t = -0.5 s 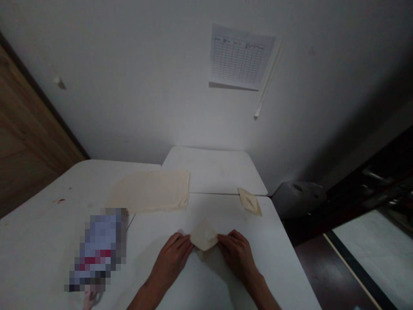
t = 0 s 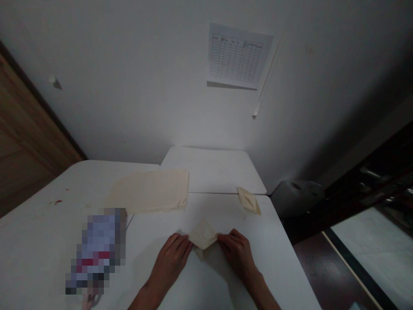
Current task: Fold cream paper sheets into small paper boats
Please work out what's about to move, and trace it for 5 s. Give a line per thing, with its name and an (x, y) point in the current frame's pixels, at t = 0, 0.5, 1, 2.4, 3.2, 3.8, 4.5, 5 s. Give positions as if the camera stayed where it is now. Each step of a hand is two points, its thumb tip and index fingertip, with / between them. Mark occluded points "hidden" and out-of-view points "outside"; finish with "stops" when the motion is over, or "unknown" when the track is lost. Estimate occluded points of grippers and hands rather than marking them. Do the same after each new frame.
left hand: (188, 244)/(194, 242) (192, 241)/(196, 241) (190, 241)/(194, 236) (190, 231)/(192, 232) (193, 241)/(198, 241) (193, 238)/(194, 236) (193, 234)/(192, 240) (193, 243)/(200, 243)
right hand: (221, 240)/(216, 239) (221, 238)/(216, 236) (223, 239)/(219, 240) (224, 236)/(219, 236) (222, 237)/(218, 239) (220, 236)/(217, 234) (216, 236)/(214, 230) (218, 244)/(207, 237)

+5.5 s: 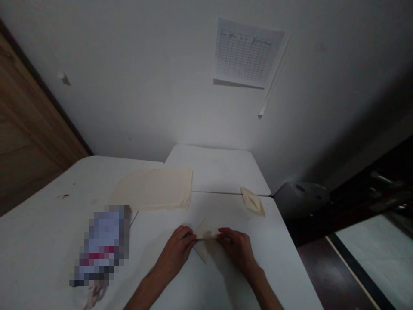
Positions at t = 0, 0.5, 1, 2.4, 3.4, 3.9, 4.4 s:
left hand: (197, 240)/(199, 243) (195, 235)/(195, 239) (196, 231)/(193, 239) (186, 250)/(197, 239) (192, 252)/(204, 242) (201, 234)/(208, 234) (207, 233)/(212, 232)
right hand: (220, 239)/(217, 232) (225, 236)/(223, 227) (224, 233)/(223, 225) (209, 246)/(202, 239) (229, 246)/(218, 236) (229, 243)/(220, 236) (221, 235)/(217, 235)

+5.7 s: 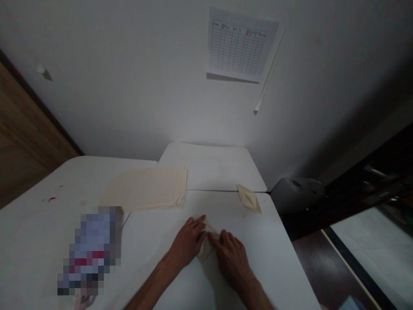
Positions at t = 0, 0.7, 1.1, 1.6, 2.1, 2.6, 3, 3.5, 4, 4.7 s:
folded cream paper: (206, 239) (207, 239) (204, 239) (200, 239) (202, 240) (204, 236) (205, 235) (206, 238) (205, 223) (204, 232)
left hand: (204, 232)/(208, 230) (197, 235)/(207, 228) (198, 235)/(204, 234) (188, 253)/(195, 241) (187, 253)/(194, 241) (191, 238)/(195, 242) (193, 233)/(195, 230) (195, 234)/(195, 230) (191, 223)/(194, 224) (193, 238)/(196, 237)
right hand: (222, 248)/(209, 233) (217, 231)/(216, 234) (211, 232)/(203, 222) (203, 235)/(202, 220) (210, 232)/(210, 222) (224, 229)/(221, 229) (219, 230)/(218, 232) (219, 233)/(220, 235) (220, 222)/(217, 224) (218, 235)/(213, 236)

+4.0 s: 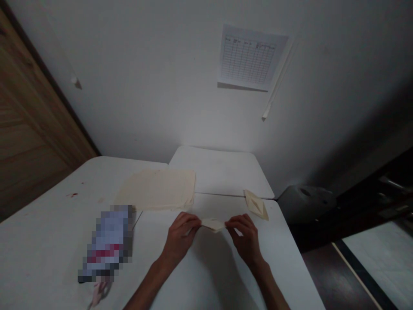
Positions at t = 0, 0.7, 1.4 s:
folded cream paper: (213, 226) (211, 234) (210, 237)
left hand: (200, 225)/(203, 225) (201, 240)/(204, 239) (201, 237)/(208, 236)
right hand: (228, 226)/(225, 227) (225, 239)/(220, 239) (219, 237)/(211, 228)

